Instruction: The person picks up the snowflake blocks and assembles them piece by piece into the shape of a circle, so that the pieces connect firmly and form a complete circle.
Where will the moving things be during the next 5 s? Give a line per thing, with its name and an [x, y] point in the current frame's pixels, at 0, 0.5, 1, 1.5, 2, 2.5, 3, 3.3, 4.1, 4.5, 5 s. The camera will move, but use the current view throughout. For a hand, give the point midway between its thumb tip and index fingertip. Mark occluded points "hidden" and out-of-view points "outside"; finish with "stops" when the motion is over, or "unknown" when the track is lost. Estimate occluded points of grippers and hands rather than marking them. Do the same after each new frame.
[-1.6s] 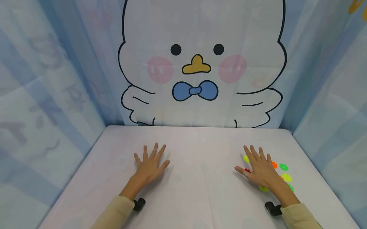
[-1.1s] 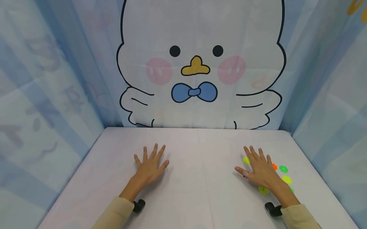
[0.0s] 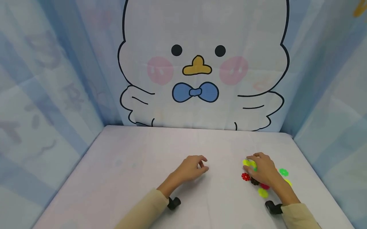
red snowflake block: [245, 177] [245, 177] [245, 176] [245, 176] [236, 176] [222, 169] [197, 165] [195, 164] [193, 166] stops
yellow snowflake block: [246, 163] [246, 163] [245, 161] [246, 160] [245, 161] [240, 162] [214, 166] [202, 167] [200, 169] stops
left hand: [209, 164] [232, 172] [245, 174] [245, 175] [236, 175] [223, 171] [197, 166] [195, 166] stops
right hand: [246, 162] [246, 163] [246, 162] [246, 162] [245, 161] [241, 162] [215, 164] [205, 166] [202, 167] stops

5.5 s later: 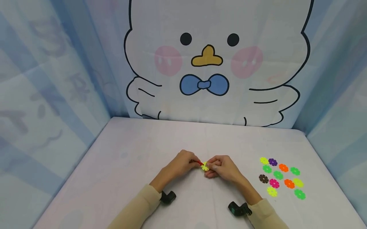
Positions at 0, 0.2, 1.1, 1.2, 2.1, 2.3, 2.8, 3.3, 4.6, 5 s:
red snowflake block: [200, 163] [200, 162] [200, 160] [200, 160] [197, 159] [196, 159] [194, 159] stops
yellow snowflake block: [264, 160] [264, 160] [264, 160] [264, 160] hidden hidden [263, 159] [254, 160] [207, 162] [206, 163]
right hand: [207, 164] [208, 164] [208, 163] [208, 163] [236, 154] [251, 155] [264, 159] [254, 158] [208, 163] [207, 164]

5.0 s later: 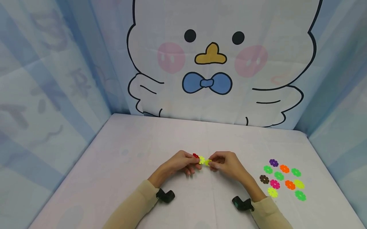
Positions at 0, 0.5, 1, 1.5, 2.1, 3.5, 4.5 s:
right hand: [209, 163] [209, 162] [208, 163] [209, 162] [208, 162] [208, 163] [271, 160]

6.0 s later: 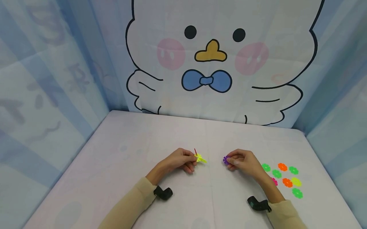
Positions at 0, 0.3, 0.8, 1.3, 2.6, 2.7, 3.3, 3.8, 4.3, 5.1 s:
red snowflake block: [196, 151] [196, 152] [196, 153] [196, 152] [196, 153] [196, 153] [198, 151] [202, 146] stops
purple snowflake block: [227, 160] [216, 164] [211, 165] [210, 165] [208, 166] [208, 166] [207, 165] [206, 163] stops
right hand: [228, 159] [218, 162] [212, 162] [211, 162] [210, 163] [210, 163] [209, 163] [210, 162] [209, 163] [256, 169]

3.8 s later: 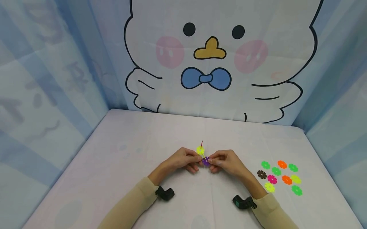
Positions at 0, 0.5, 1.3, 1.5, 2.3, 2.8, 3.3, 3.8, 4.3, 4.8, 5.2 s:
brown snowflake block: [261, 174] [261, 174] [261, 174] [261, 174] [259, 173] [235, 164] [214, 163] [209, 162] stops
right hand: [209, 160] [209, 161] [256, 167] [261, 173] [259, 171] [236, 163] [216, 163] [211, 163] stops

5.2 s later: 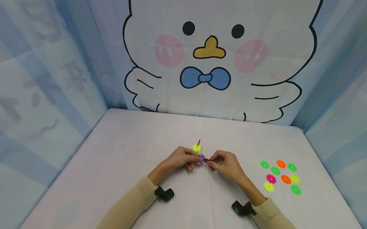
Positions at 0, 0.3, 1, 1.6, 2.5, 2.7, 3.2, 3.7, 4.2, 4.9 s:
green snowflake block: [264, 164] [264, 164] [264, 164] [264, 164] [264, 164] [264, 164] [265, 164] [265, 164] [264, 163] [231, 159]
right hand: [209, 162] [208, 162] [208, 163] [208, 163] [208, 160] [212, 160] [246, 156] [265, 164] [264, 163] [231, 158]

